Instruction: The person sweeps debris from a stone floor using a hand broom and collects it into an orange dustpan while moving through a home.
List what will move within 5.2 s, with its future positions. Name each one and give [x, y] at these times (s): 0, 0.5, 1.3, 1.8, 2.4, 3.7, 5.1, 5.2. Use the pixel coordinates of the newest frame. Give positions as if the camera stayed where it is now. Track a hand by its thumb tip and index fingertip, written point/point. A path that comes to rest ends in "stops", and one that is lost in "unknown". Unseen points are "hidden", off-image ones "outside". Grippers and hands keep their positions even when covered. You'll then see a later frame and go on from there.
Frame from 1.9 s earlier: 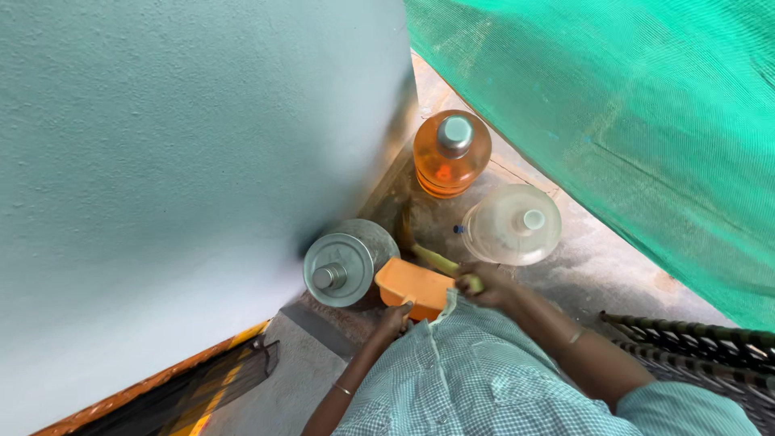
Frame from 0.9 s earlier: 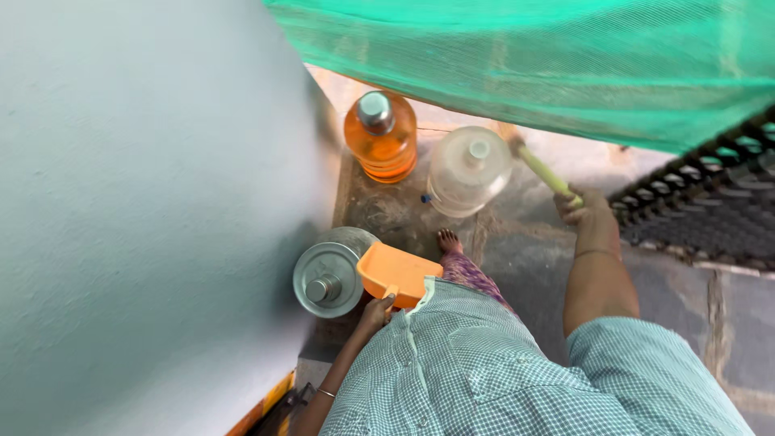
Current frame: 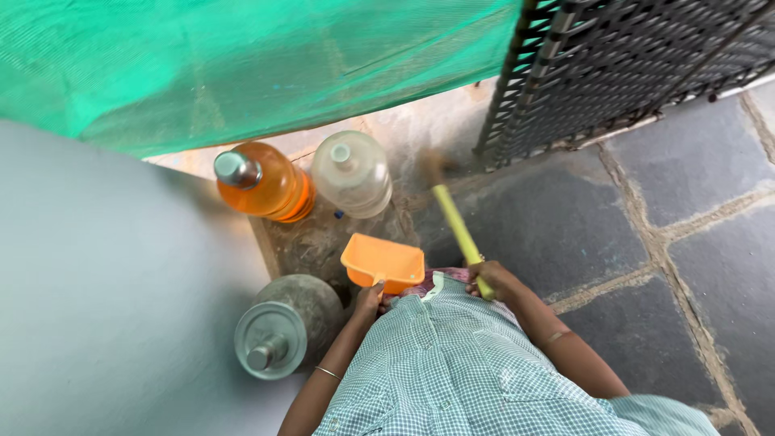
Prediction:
orange dustpan: [383, 263] [458, 234] [548, 212] [568, 154] [590, 145] [706, 133] outside outside
yellow-handled hand broom: [448, 208] [589, 253] [604, 227] [632, 195] [715, 151] [731, 174] outside outside
left hand: [384, 275]/[393, 288] [456, 251]/[455, 259] [536, 214]/[528, 227] [559, 166]/[548, 175] [584, 149]/[566, 162] [698, 135]/[684, 148] outside outside
right hand: [469, 274]/[468, 271] [604, 294]/[598, 299] [609, 289]/[619, 284] [656, 279]/[664, 264] [662, 204]/[670, 205] outside/[772, 222] outside outside

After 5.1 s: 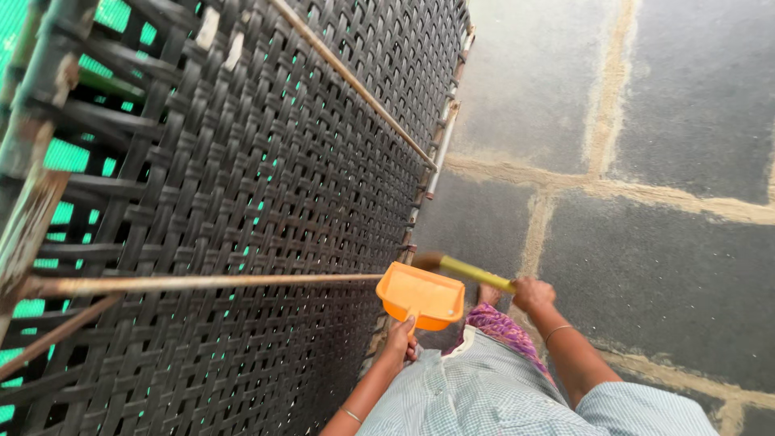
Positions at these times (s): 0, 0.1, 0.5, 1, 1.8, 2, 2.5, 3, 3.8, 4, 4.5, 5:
orange dustpan: [420, 296] [429, 287] [437, 270] [457, 242] [447, 228] [440, 226] [431, 233] [452, 235] [544, 250] [560, 255] [599, 259] [646, 234]
yellow-handled hand broom: [458, 266] [476, 229] [509, 126] [574, 129] [570, 201] [500, 244] [639, 278] [523, 331] [697, 435] [628, 414] [755, 307] outside
left hand: [411, 315]/[414, 327] [418, 308]/[422, 323] [429, 290]/[434, 306] [445, 258]/[449, 273] [446, 231]/[449, 245] [441, 231]/[442, 242] [434, 238]/[434, 256] [446, 249]/[443, 266] [521, 265]/[513, 275] [539, 265]/[533, 277] [577, 266]/[564, 274] [630, 232]/[611, 244]
right hand: [517, 294]/[508, 283] [525, 269]/[524, 257] [521, 186]/[529, 180] [560, 192]/[570, 189] [565, 273]/[588, 262] [550, 307]/[560, 298] [573, 359]/[584, 362] [523, 310]/[523, 317] [618, 387]/[621, 394] [621, 354]/[622, 363] [669, 361]/[680, 358] [673, 416]/[678, 427]

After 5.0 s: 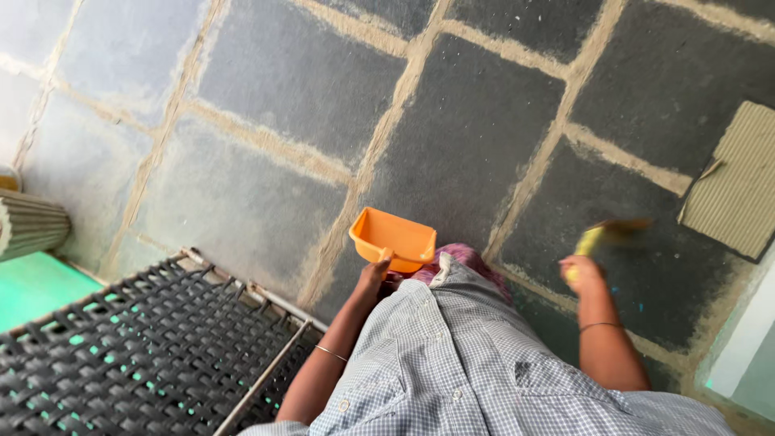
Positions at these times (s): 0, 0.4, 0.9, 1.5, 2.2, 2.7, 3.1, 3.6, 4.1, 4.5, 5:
orange dustpan: [392, 240] [361, 195] [371, 170] [394, 115] [436, 72] [458, 38] outside outside outside outside outside
yellow-handled hand broom: [592, 237] [409, 157] [575, 134] [443, 67] [576, 87] outside [655, 24] outside outside outside outside
left hand: [387, 254]/[395, 270] [365, 213]/[370, 222] [367, 184]/[372, 197] [393, 126]/[396, 139] [435, 82]/[437, 102] [452, 47]/[455, 67] outside/[438, 21] outside outside outside outside
right hand: [555, 254]/[564, 251] [435, 224]/[444, 199] [528, 207]/[552, 195] [479, 145]/[488, 123] [556, 138]/[561, 130] [565, 86]/[580, 70] [608, 60]/[612, 63] [518, 22]/[530, 2] [666, 31]/[675, 36] outside outside

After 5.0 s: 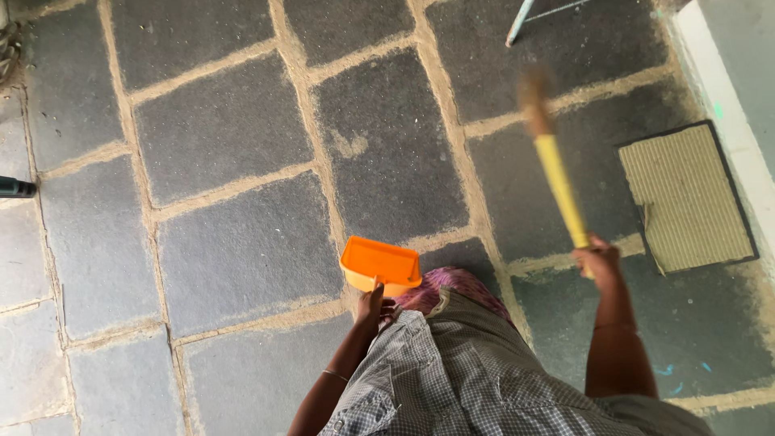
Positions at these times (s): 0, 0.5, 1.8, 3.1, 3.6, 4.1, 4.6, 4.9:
orange dustpan: [380, 266] [381, 263] [321, 161] [430, 93] [511, 58] outside outside outside
yellow-handled hand broom: [552, 162] [437, 231] [361, 183] [573, 31] [636, 52] outside outside outside
left hand: [380, 280]/[388, 292] [386, 277]/[392, 287] [328, 173]/[330, 187] [431, 99]/[431, 119] [488, 67]/[481, 82] [495, 12]/[486, 27] outside outside
right hand: [570, 249]/[581, 227] [477, 278]/[474, 266] [420, 193]/[420, 188] [596, 123]/[611, 107] [600, 78]/[600, 89] [629, 31]/[648, 19] outside outside

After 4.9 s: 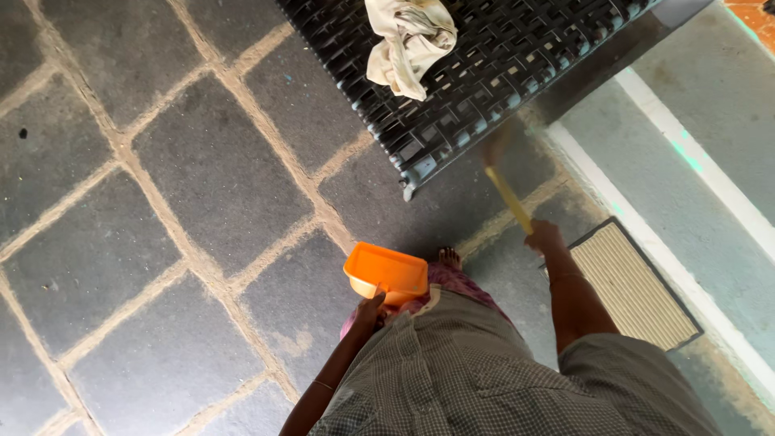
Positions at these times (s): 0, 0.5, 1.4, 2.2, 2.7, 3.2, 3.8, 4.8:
orange dustpan: [386, 272] [425, 247] [423, 252] [406, 281] [382, 339] [359, 400] [331, 392] [286, 304]
yellow-handled hand broom: [501, 184] [507, 204] [572, 98] [465, 175] [444, 270] [315, 303] [321, 312] [278, 257]
left hand: [385, 288]/[384, 300] [422, 266]/[423, 285] [424, 271]/[428, 289] [411, 299]/[416, 312] [394, 355]/[400, 363] [371, 409]/[383, 416] [343, 395]/[355, 403] [301, 317]/[314, 322]
right hand: [523, 239]/[525, 226] [562, 281]/[556, 248] [609, 164]/[623, 139] [529, 225]/[526, 190] [468, 309]/[474, 308] [408, 329]/[398, 298] [385, 321]/[367, 299] [335, 262]/[326, 246]

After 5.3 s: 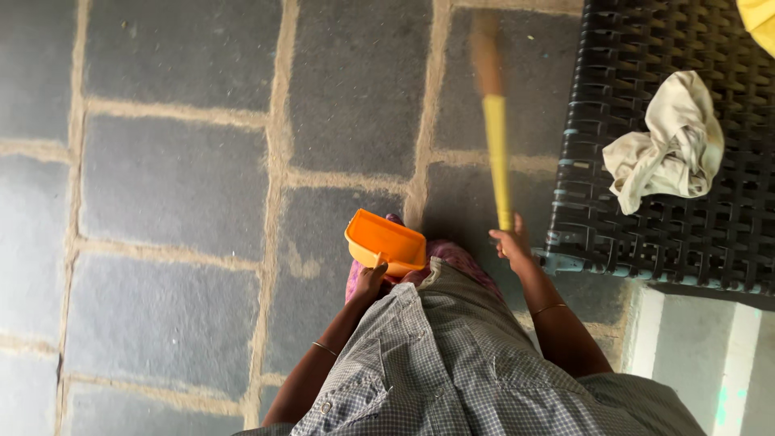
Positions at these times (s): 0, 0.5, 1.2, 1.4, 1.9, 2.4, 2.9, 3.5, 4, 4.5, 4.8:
orange dustpan: [385, 242] [345, 199] [364, 153] [373, 138] [401, 115] [406, 81] [392, 75] [433, 59] [443, 69] [450, 62] [438, 74]
yellow-handled hand broom: [495, 121] [431, 154] [533, 105] [542, 129] [422, 55] [554, 52] [509, 79] [485, 12] [556, 134] [540, 32] [467, 21]
left hand: [386, 261]/[393, 275] [346, 220]/[346, 229] [363, 168]/[364, 181] [370, 153]/[371, 169] [399, 131]/[403, 150] [406, 98]/[404, 117] [384, 97]/[375, 103] [418, 77]/[415, 80] [430, 100]/[434, 108] [436, 90]/[438, 98] [431, 100]/[434, 108]
right hand: [491, 232]/[509, 212] [440, 220]/[447, 203] [474, 180]/[503, 167] [502, 134]/[509, 142] [492, 115]/[479, 93] [496, 136]/[506, 139] [465, 124]/[476, 125] [487, 114]/[500, 115] [513, 127]/[518, 130] [492, 111]/[506, 102] [496, 114]/[504, 110]

